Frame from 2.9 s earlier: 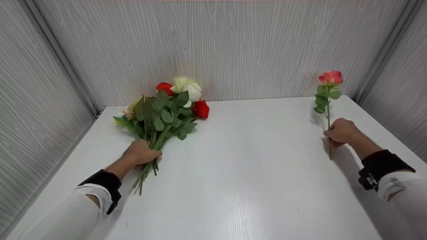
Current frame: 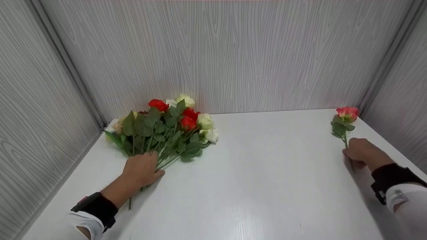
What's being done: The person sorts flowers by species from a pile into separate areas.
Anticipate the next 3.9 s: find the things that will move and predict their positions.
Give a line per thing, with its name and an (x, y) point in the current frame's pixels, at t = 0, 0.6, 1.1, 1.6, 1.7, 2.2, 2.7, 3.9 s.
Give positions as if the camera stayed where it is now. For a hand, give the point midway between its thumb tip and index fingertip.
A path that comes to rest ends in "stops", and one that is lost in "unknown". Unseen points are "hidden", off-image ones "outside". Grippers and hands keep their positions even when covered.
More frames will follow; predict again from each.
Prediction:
white rose: (185, 150) (185, 150) (188, 141) (195, 140) (197, 138) (233, 139) (259, 133) (262, 130)

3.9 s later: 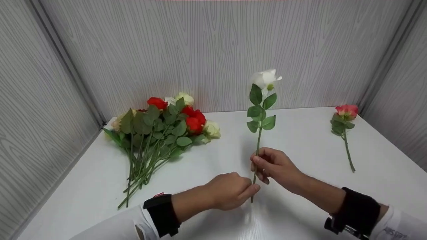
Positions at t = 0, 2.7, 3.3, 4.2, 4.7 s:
white rose: (260, 127) (336, 134) stops
red rose: (176, 143) (203, 134) (242, 140) (244, 139) (255, 132)
left hand: (247, 188) (195, 151) (241, 160) (244, 154) (216, 147)
right hand: (250, 158) (336, 147) (260, 176) (248, 191) (258, 181)

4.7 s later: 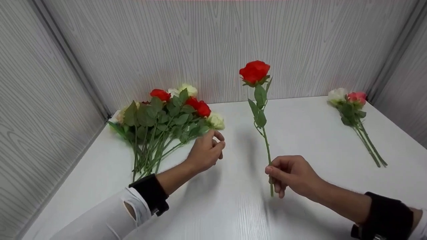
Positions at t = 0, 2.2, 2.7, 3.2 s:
red rose: (262, 121) hidden hidden (355, 118)
peach tulip: hidden (126, 135) (117, 123) (133, 84)
left hand: (221, 137) (129, 147) (116, 135) (132, 98)

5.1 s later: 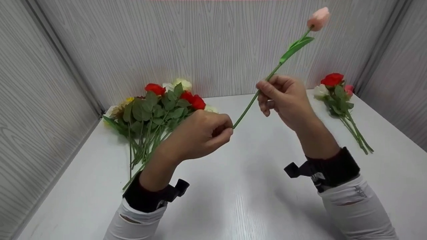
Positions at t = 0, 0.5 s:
peach tulip: (277, 68) (268, 67)
left hand: (225, 130) (205, 117)
right hand: (255, 85) (248, 102)

